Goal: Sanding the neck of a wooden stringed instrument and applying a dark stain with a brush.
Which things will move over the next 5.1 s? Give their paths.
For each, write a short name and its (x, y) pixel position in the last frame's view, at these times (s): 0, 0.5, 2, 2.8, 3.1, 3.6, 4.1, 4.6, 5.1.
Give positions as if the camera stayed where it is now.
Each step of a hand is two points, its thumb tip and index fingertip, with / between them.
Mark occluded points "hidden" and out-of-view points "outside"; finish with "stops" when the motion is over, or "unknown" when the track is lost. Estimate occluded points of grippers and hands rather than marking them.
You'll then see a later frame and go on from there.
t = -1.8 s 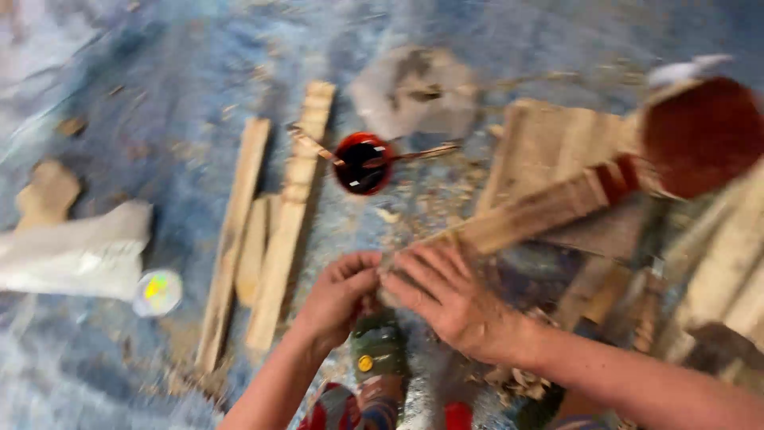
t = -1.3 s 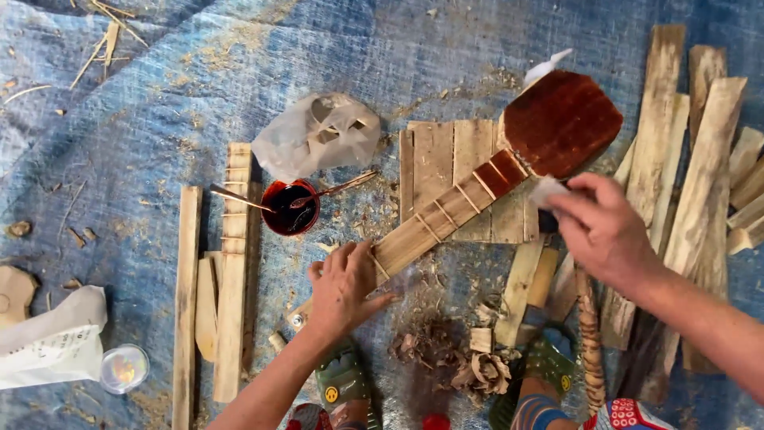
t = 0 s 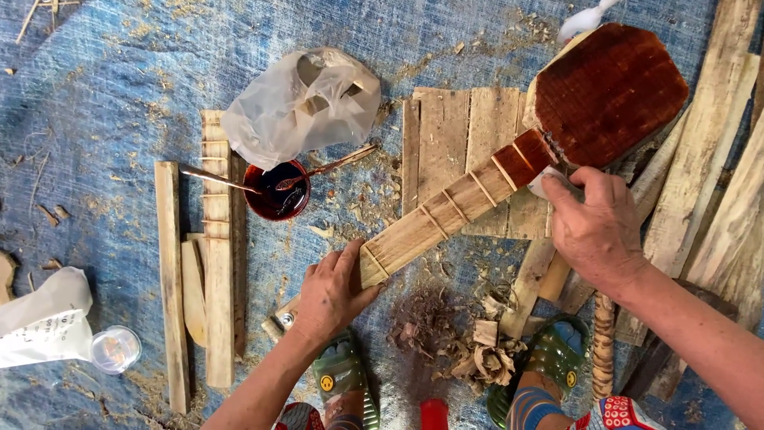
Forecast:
small sandpaper piece: (544, 183) (535, 170) (538, 160) (532, 159) (526, 164) (505, 139) (499, 152) (489, 138) (474, 166)
left hand: (378, 289)/(357, 237) (378, 292)/(356, 234) (377, 294)/(353, 236) (373, 309)/(333, 248) (370, 316)/(330, 257) (360, 313)/(334, 260) stops
right hand: (566, 201)/(550, 176) (553, 187)/(535, 163) (560, 167)/(539, 156) (538, 181)/(534, 161) (528, 176)/(537, 143) (524, 150)/(515, 139) (515, 163)/(507, 153) (503, 156)/(496, 145) (496, 179)/(481, 172)

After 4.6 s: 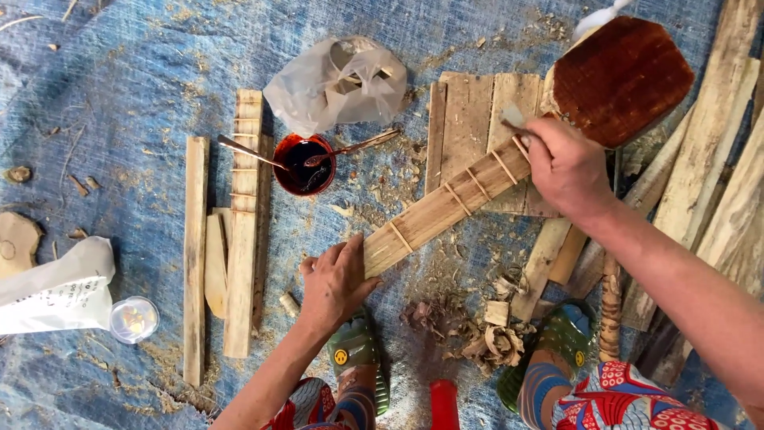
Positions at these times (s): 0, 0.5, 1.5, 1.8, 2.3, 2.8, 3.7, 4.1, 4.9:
small sandpaper piece: (516, 121) (510, 147) (615, 252) (634, 258) (659, 172) (627, 171) (627, 162) (651, 169) (594, 263)
left hand: (379, 283)/(359, 233) (381, 282)/(360, 231) (406, 371)/(401, 371) (398, 344)/(400, 336) (396, 341)/(395, 335) (394, 341)/(394, 335) (393, 340)/(392, 334) (394, 340)/(394, 333) (423, 339)/(427, 339)
right hand: (529, 138)/(522, 127) (520, 161)/(507, 154) (548, 257)/(543, 249) (560, 256)/(556, 232) (570, 195)/(560, 173) (558, 185)/(550, 164) (556, 184)/(547, 167) (584, 190)/(574, 176) (550, 276)/(533, 257)

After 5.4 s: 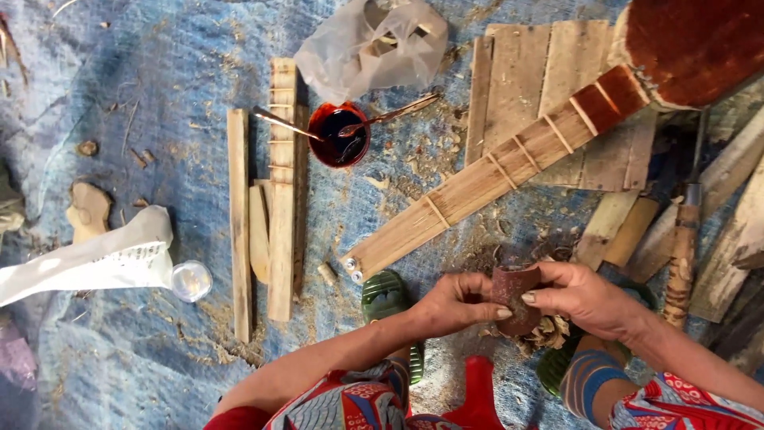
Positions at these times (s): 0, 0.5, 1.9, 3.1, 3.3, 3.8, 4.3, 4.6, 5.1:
small sandpaper piece: (514, 299) (476, 293) hidden (329, 240) stops
curled wood shaving: hidden hidden (539, 286) (518, 285) (525, 254) (526, 226) (563, 264) (524, 251) (568, 248)
left hand: (500, 318)/(499, 308) (473, 303)/(472, 292) (375, 192)/(378, 182) (521, 300)/(499, 278) (549, 290)/(527, 258) (525, 246)/(524, 236) (549, 269)/(557, 264) (529, 234)/(528, 232) (570, 238)/(560, 232)
right hand: (533, 300)/(514, 286) (504, 306)/(492, 269) (560, 301)/(555, 289) (548, 275)/(519, 256) (553, 256)/(522, 226) (565, 241)/(542, 228) (592, 266)/(574, 251) (595, 295)/(592, 286) (589, 246)/(577, 227)

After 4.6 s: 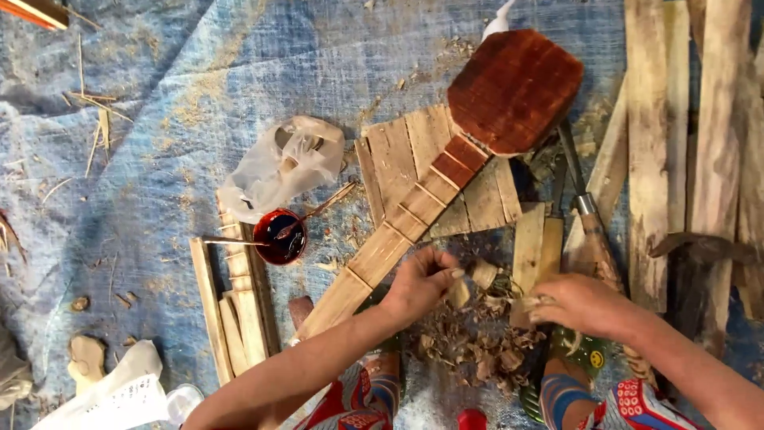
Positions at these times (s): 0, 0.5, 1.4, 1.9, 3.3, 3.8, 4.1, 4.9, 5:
stain-covered toothbrush: (318, 210) (318, 210) (318, 210) (318, 210) (318, 210) (332, 222) (317, 232) (327, 225) (326, 225)
curled wood shaving: (461, 290) (488, 280) (481, 287) (495, 276) hidden hidden hidden hidden hidden
left hand: (457, 276)/(455, 274) (479, 271)/(470, 268) (465, 286)/(467, 286) (495, 399)/(500, 393) (455, 397)/(443, 398) (445, 391)/(434, 398) (446, 387)/(436, 395) (449, 382)/(444, 391) (448, 383)/(448, 390)
right hand: (535, 313)/(534, 307) (496, 274)/(487, 261) (487, 288)/(478, 282) (532, 269)/(524, 261) (361, 217)/(362, 227) (338, 202)/(354, 194) (332, 213)/(339, 211) (359, 209)/(354, 207) (357, 210)/(352, 207)

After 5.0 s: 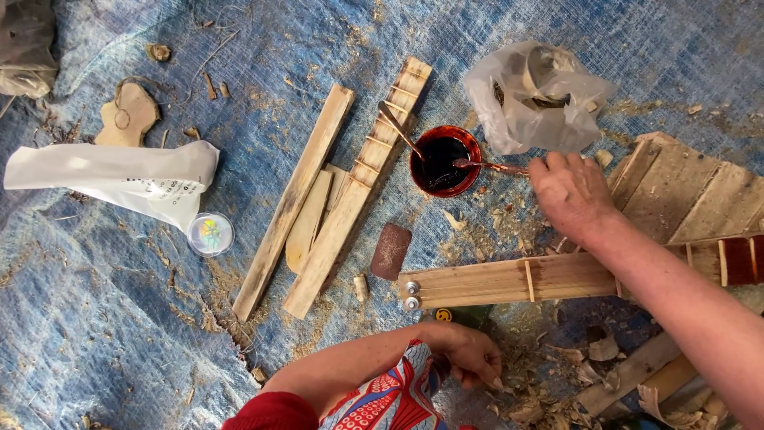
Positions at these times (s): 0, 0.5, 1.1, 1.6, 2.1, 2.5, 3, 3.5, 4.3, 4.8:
stain-covered toothbrush: (503, 168) (504, 171) (503, 179) (529, 207) (747, 336) (689, 338) (658, 325) (645, 320) (640, 316) (635, 314)
left hand: (495, 387)/(484, 389) (497, 385)/(478, 386) (497, 381)/(487, 382) (489, 375)/(482, 375) (530, 330)/(510, 326) (660, 255)/(656, 241) (619, 254)/(613, 242) (645, 265)/(639, 249) (655, 257)/(635, 246) (597, 214)/(593, 213)
right hand: (547, 179)/(543, 172) (541, 177)/(543, 184) (544, 192)/(543, 193) (582, 237)/(572, 251) outside/(752, 368) (725, 391)/(688, 368) (691, 379)/(673, 356) (679, 370)/(655, 349) (671, 368)/(649, 348) (666, 366)/(644, 346)

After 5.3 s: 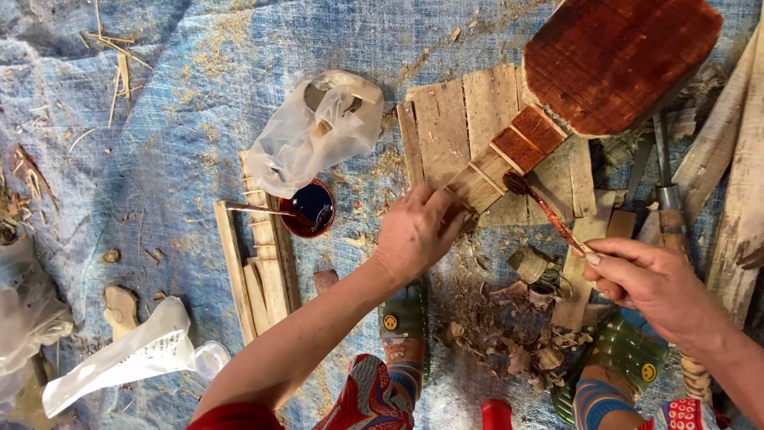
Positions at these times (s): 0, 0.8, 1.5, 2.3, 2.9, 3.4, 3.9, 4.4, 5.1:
stain-covered toothbrush: (559, 225) (567, 222) (559, 223) (557, 211) (547, 205) (545, 198) stops
left hand: (462, 211)/(457, 198) (465, 193)/(465, 183) (465, 196)/(463, 181) (461, 197)/(453, 189) (454, 203)/(445, 195) (449, 205)/(437, 198) (471, 241)/(444, 175) stops
right hand: (601, 267)/(584, 250) (598, 261)/(588, 243) (592, 265)/(584, 243) (591, 249)/(585, 216) (577, 237)/(577, 207) (579, 229)/(578, 202) stops

